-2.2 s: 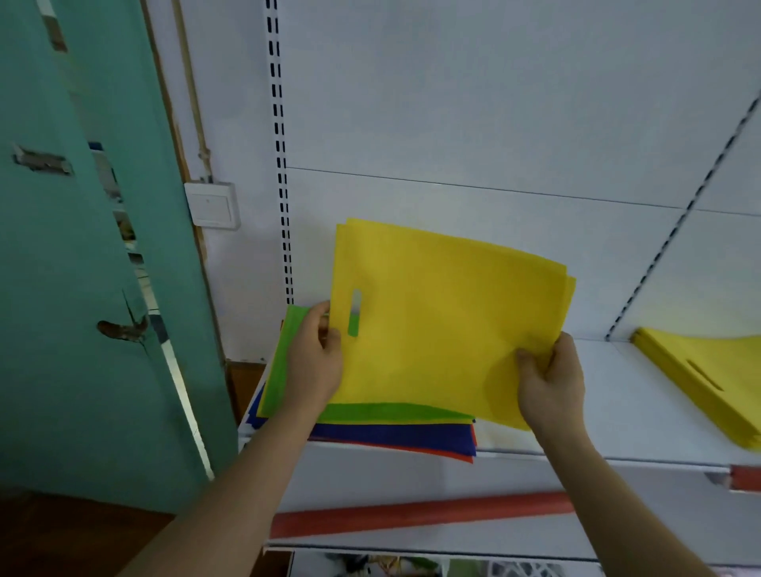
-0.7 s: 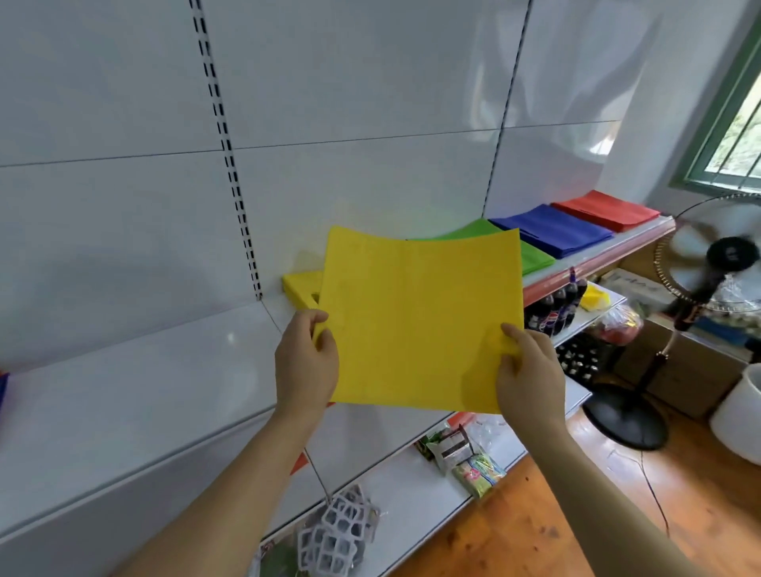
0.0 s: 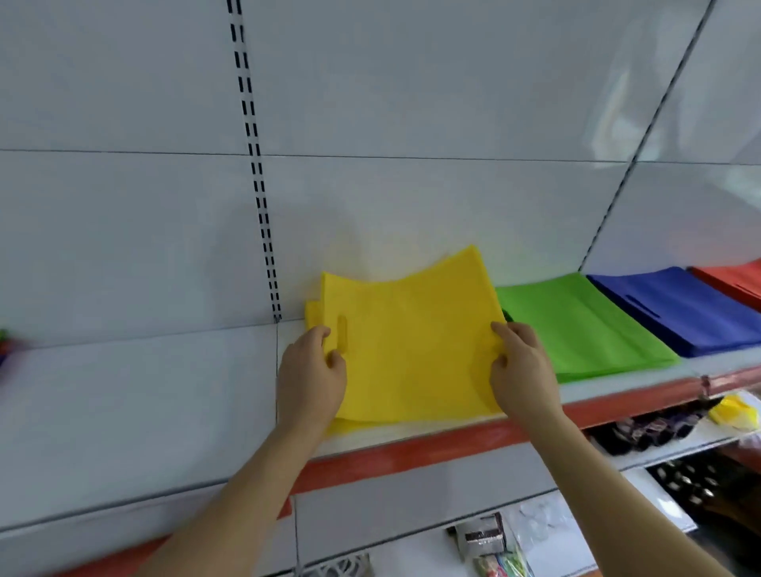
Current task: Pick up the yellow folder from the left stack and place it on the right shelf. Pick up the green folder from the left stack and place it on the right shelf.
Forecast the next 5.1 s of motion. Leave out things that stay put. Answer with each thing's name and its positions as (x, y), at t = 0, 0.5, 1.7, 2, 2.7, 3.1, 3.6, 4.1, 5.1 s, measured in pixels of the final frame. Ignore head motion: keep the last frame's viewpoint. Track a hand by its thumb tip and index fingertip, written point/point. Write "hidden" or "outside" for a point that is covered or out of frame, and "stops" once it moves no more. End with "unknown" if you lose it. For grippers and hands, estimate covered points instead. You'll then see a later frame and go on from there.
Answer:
yellow bags with cut-out handles: (413, 346) (372, 354) (420, 314) stops
left hand: (335, 353)/(328, 330) (344, 371)/(321, 364) (180, 433)/(138, 411) outside outside outside outside outside outside
right hand: (510, 365)/(499, 331) (464, 369)/(468, 345) (299, 416)/(318, 369) (85, 492)/(132, 425) outside outside (4, 409)/(21, 401) (2, 435)/(23, 439) (12, 434)/outside

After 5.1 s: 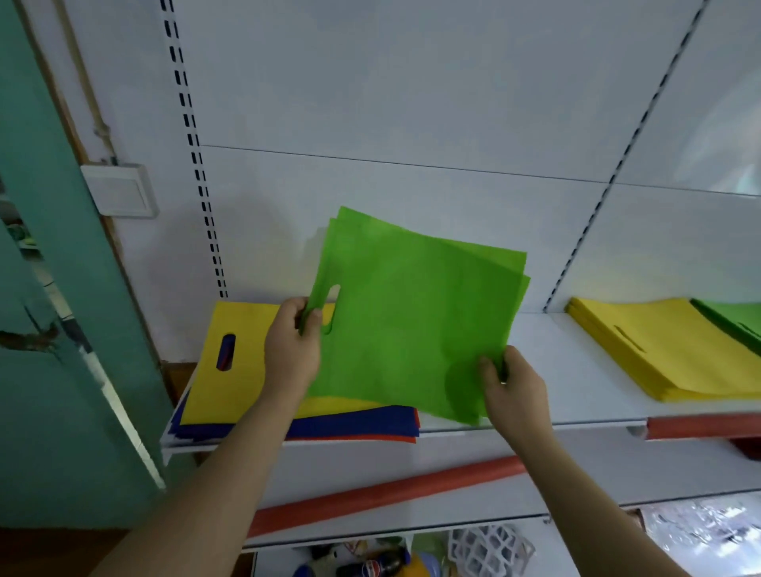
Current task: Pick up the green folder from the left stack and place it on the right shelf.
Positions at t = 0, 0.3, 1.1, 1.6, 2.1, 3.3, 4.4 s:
green bags with cut-out handles: (416, 319) (500, 313) outside outside outside outside outside
left hand: (315, 314)/(317, 310) (379, 297)/(378, 302) (752, 349)/(755, 341) outside (748, 314)/(746, 305) (746, 337)/(717, 332) (614, 416)/(558, 396)
right hand: (488, 364)/(498, 377) (577, 374)/(586, 361) outside outside outside outside (651, 394)/(613, 359)

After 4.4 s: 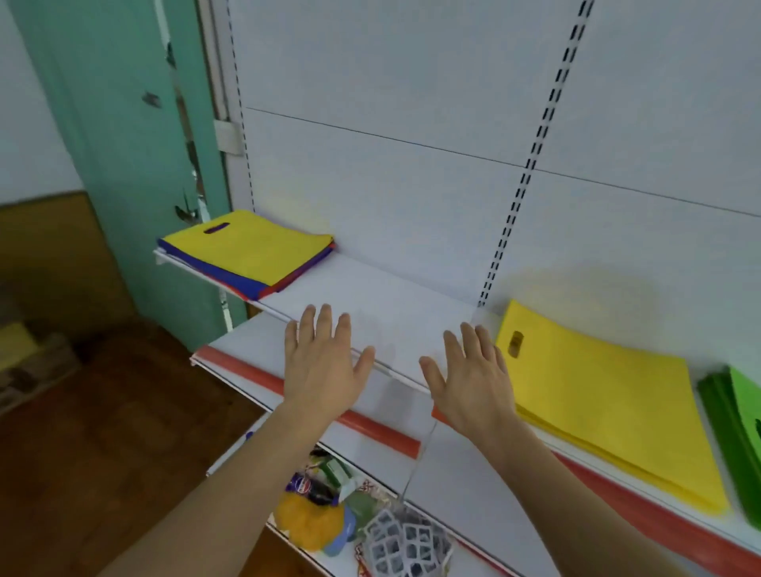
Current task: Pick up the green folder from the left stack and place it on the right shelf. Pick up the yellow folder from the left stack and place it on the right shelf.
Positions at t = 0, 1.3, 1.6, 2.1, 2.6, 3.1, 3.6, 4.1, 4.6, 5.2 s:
yellow bags with cut-out handles: (250, 245) (250, 245) (252, 245) (265, 257) (252, 255) (256, 256) (261, 251) (263, 238) (288, 212) (364, 288)
left hand: (368, 348)/(342, 316) (223, 265)/(221, 252) (238, 265)/(240, 256) (221, 243)/(216, 232) (209, 238)/(210, 236) (212, 237)/(224, 223) (220, 212)/(223, 214) (206, 200)/(207, 193) (226, 207)/(229, 213) (307, 245)/(305, 233)
right hand: (426, 358)/(449, 336) (265, 280)/(291, 281) (271, 276)/(282, 284) (315, 279)/(333, 266) (296, 276)/(302, 278) (295, 278)/(301, 282) (302, 278)/(320, 271) (313, 241)/(329, 234) (310, 260)/(302, 261) (384, 362)/(390, 350)

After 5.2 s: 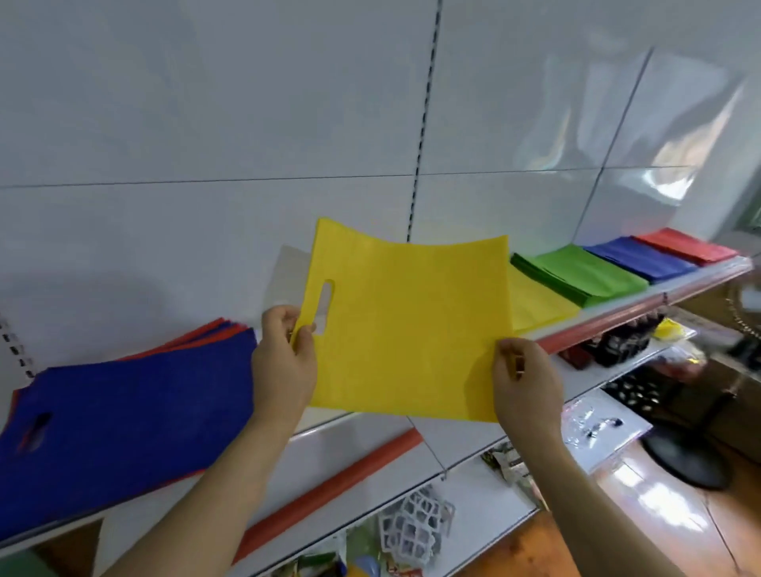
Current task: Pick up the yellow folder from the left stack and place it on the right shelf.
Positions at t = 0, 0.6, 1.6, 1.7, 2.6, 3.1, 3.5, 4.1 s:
yellow bags with cut-out handles: (407, 327) (589, 328) (520, 289) (520, 290) (442, 290) stops
blue bags with cut-out handles: (125, 416) (125, 416) (125, 416) (125, 416) (125, 416) (125, 416) (125, 416) (170, 416)
left hand: (305, 330)/(296, 318) (482, 328)/(483, 316) (460, 308)/(448, 309) (462, 310)/(448, 311) (430, 333)/(401, 323) (303, 435)/(256, 430) (162, 459)/(105, 461) (143, 429)/(102, 417)
right hand: (502, 358)/(499, 347) (650, 372)/(644, 348) (544, 298)/(537, 291) (539, 303)/(537, 300) (500, 309)/(489, 292) (394, 385)/(382, 355) (258, 398)/(256, 364) (216, 413)/(225, 382)

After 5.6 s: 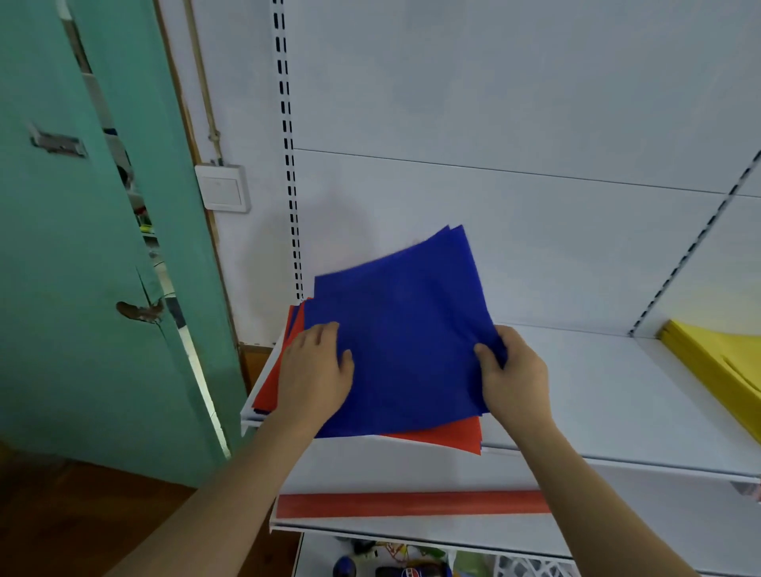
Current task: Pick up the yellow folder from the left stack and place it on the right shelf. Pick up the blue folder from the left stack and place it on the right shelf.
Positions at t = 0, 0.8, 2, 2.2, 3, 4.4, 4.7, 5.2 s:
blue bags with cut-out handles: (398, 339) (459, 304) outside outside outside outside outside outside
left hand: (349, 349)/(336, 324) (355, 303)/(367, 307) outside outside outside outside outside outside
right hand: (484, 351)/(480, 342) (532, 370)/(535, 387) outside outside outside outside outside outside

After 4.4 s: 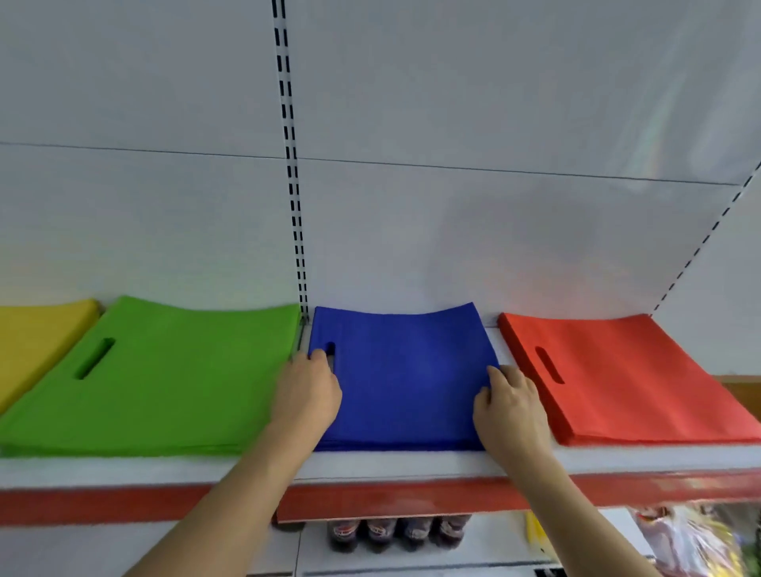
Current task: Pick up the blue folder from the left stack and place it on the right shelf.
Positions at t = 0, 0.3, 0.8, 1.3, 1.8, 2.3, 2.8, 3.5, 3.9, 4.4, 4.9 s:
blue bags with cut-out handles: (402, 375) (414, 379) (415, 387) (415, 387) hidden hidden hidden hidden hidden hidden hidden
left hand: (324, 370)/(319, 368) (321, 369)/(316, 372) (324, 368)/(301, 345) (96, 437)/(48, 401) outside outside outside outside outside outside outside
right hand: (491, 398)/(493, 386) (465, 397)/(486, 391) (442, 389)/(466, 355) (221, 434)/(258, 381) outside outside outside outside outside outside outside

